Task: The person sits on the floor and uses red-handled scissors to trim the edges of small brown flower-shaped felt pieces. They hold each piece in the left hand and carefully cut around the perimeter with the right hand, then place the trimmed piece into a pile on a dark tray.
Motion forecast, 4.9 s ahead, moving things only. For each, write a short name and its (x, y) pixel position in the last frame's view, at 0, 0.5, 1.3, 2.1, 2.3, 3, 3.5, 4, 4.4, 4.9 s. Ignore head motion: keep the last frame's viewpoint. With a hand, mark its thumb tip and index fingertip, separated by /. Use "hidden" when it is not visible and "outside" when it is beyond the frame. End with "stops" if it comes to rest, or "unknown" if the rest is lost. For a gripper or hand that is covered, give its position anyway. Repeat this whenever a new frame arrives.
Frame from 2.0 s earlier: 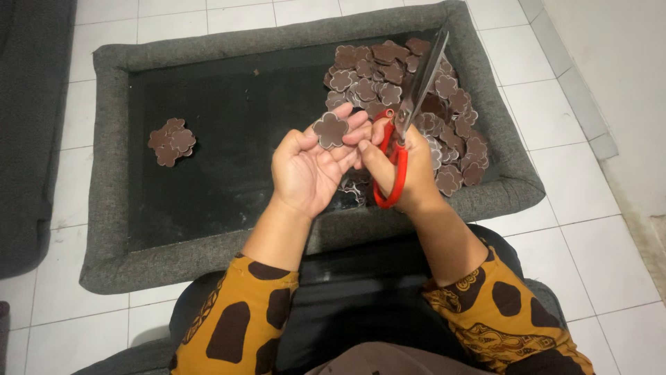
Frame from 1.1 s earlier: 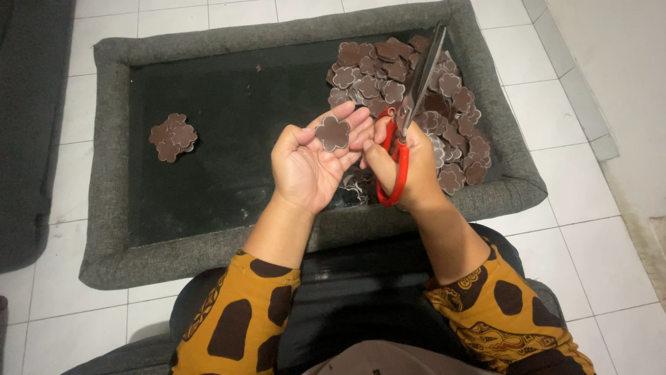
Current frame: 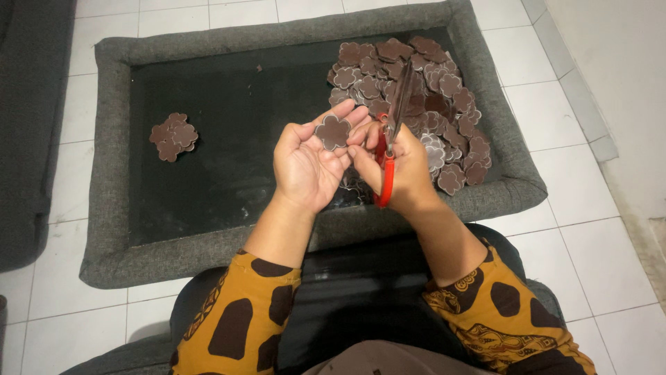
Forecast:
red-handled scissors: (392, 131) (391, 119) (392, 113) (389, 110) (389, 114) (358, 135) (353, 124) (377, 65) (372, 52) (299, 42)
brown flower-shaped felt piece: (333, 132) (329, 122) (328, 118) (322, 117) (321, 116) (317, 113) (321, 106) (310, 80) (300, 72) (235, 52)
left hand: (307, 121)/(350, 103) (305, 112)/(347, 93) (301, 107)/(345, 90) (296, 104)/(339, 87) (293, 102)/(338, 86) (290, 99)/(337, 85) (300, 95)/(338, 79) (294, 88)/(301, 74) (286, 76)/(289, 66) (235, 49)/(241, 48)
right hand: (353, 151)/(369, 146) (352, 143)/(367, 134) (353, 137)/(368, 128) (350, 133)/(365, 124) (348, 133)/(363, 125) (326, 140)/(343, 130) (314, 135)/(334, 108) (326, 84)/(344, 79) (326, 71)/(339, 69) (258, 78)/(274, 69)

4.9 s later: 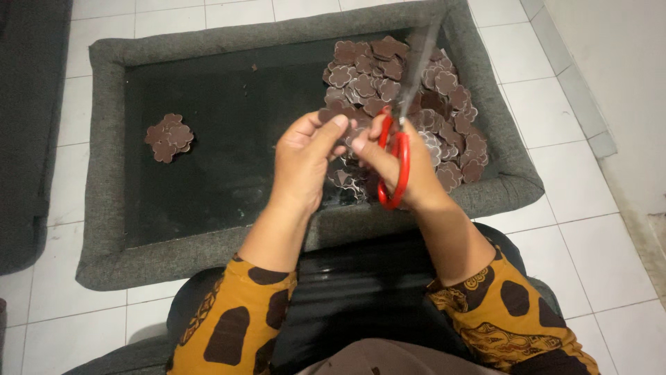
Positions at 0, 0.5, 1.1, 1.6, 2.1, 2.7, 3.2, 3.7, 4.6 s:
red-handled scissors: (403, 112) (333, 153) (323, 155) (333, 157) (345, 155) (353, 162) (359, 164) (362, 168) (363, 169)
brown flower-shaped felt piece: (338, 122) (298, 116) (289, 122) (298, 126) (313, 126) (318, 135) (323, 138) (328, 140) (326, 142)
left hand: (341, 120)/(344, 118) (294, 116)/(301, 123) (287, 124)/(295, 129) (305, 127)/(307, 133) (319, 125)/(322, 133) (326, 134)/(328, 140) (329, 138)/(333, 143) (338, 142)/(341, 142) (337, 145)/(340, 147)
right hand: (359, 146)/(373, 135) (318, 181)/(324, 184) (320, 174)/(316, 182) (328, 171)/(326, 182) (340, 173)/(339, 183) (349, 181)/(352, 195) (356, 183)/(364, 200) (359, 190)/(361, 199) (361, 188)/(369, 202)

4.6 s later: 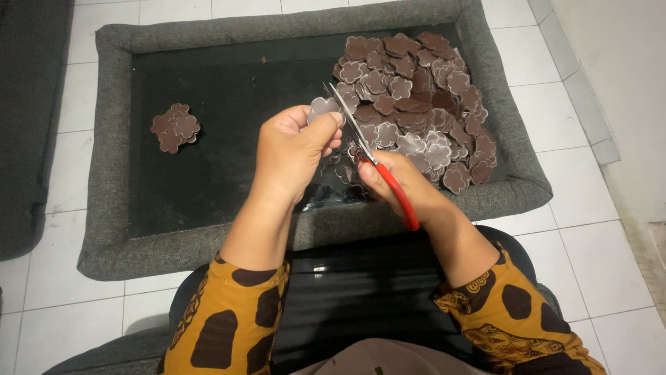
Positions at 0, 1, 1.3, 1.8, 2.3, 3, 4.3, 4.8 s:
red-handled scissors: (364, 146) (365, 159) (366, 161) (362, 160) (363, 166) stops
brown flower-shaped felt piece: (326, 114) (329, 126) (328, 126) (325, 125) (329, 134) (332, 136) (336, 139) (337, 138)
left hand: (337, 116)/(340, 120) (339, 131)/(338, 141) (339, 132)/(338, 140) (334, 133)/(334, 140) (339, 141)/(336, 149) (342, 143)/(338, 152) stops
right hand: (361, 165)/(369, 182) (363, 185)/(367, 190) (361, 183)/(370, 193) (361, 183)/(369, 195) (361, 194)/(367, 196) stops

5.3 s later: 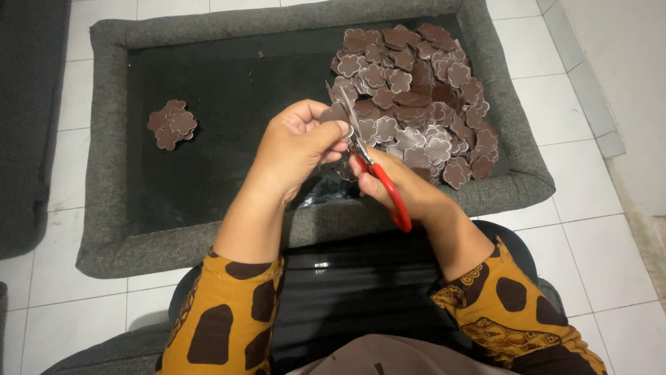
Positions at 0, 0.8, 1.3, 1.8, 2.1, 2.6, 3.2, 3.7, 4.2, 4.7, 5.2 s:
brown flower-shaped felt piece: (335, 119) (343, 119) (349, 129) (350, 124) (348, 124) (342, 124) (341, 124) (339, 124) (339, 124) (336, 124) (328, 121)
left hand: (342, 124)/(339, 121) (347, 120)/(343, 121) (352, 125)/(348, 130) (352, 121)/(348, 127) (348, 121)/(345, 129) (345, 117)/(345, 123) (341, 117)/(342, 122) (340, 114)/(342, 117) (343, 114)/(345, 119) (341, 113)/(342, 119) (335, 113)/(337, 117)
right hand: (359, 182)/(358, 175) (369, 178)/(355, 174) (369, 174)/(356, 173) (359, 165)/(361, 168) stops

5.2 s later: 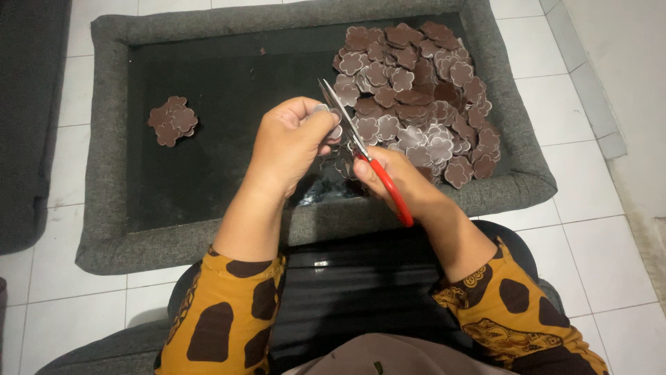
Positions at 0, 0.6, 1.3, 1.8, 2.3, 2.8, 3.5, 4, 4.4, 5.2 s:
red-handled scissors: (360, 145) (359, 146) (356, 146) (358, 147) (356, 148) (352, 157) (321, 211) (285, 264) (274, 295) (250, 304)
brown flower-shaped felt piece: (327, 122) (323, 117) (318, 116) (326, 113) (322, 116) (315, 127) (288, 178) (238, 237) (237, 279) (214, 270)
left hand: (333, 114)/(335, 117) (336, 115)/(338, 118) (333, 117)/(333, 117) (338, 116)/(339, 119) (332, 118)/(335, 120) (325, 131)/(327, 131) (299, 183)/(304, 185) (252, 240)/(256, 242) (239, 279)/(244, 274) (220, 278)/(227, 275)
right hand: (355, 165)/(366, 179) (354, 168)/(360, 177) (352, 166)/(363, 181) (354, 168)/(353, 176) (351, 169)/(353, 179) (344, 181)/(349, 188) (316, 237)/(320, 241) (276, 292)/(291, 286) (265, 315)/(274, 306) (243, 336)/(257, 320)

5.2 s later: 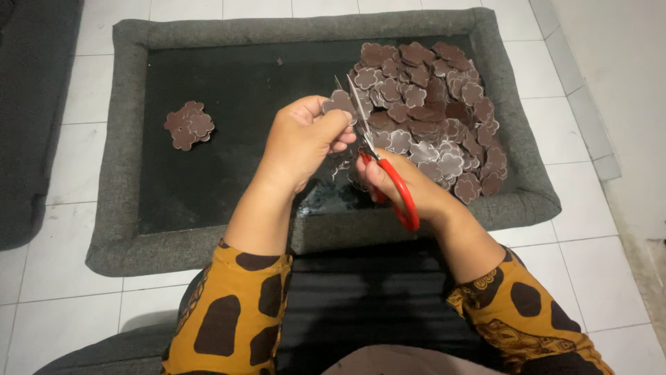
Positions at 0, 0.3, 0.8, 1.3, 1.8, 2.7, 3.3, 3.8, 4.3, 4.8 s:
red-handled scissors: (369, 147) (382, 135) (393, 130) (389, 144) (388, 152) (393, 141) (399, 128) (401, 126) (404, 121) (403, 120)
brown flower-shaped felt piece: (339, 107) (350, 94) (361, 90) (358, 109) (359, 119) (369, 108) (378, 99) stops
left hand: (346, 114)/(348, 116) (360, 99)/(359, 104) (369, 98)/(370, 103) (367, 115)/(365, 122) (369, 128)/(368, 130) (378, 114)/(373, 108) (381, 101)/(378, 103) (385, 101)/(380, 105) (389, 98)/(379, 102) (384, 97)/(377, 96)
right hand: (368, 168)/(365, 177) (380, 157)/(373, 166) (391, 155)/(390, 163) (390, 169)/(392, 176) (387, 182)/(389, 182) (397, 172)/(387, 173) (400, 155)/(388, 157) (396, 149)/(386, 153) (397, 140)/(379, 138) (403, 141)/(392, 155)

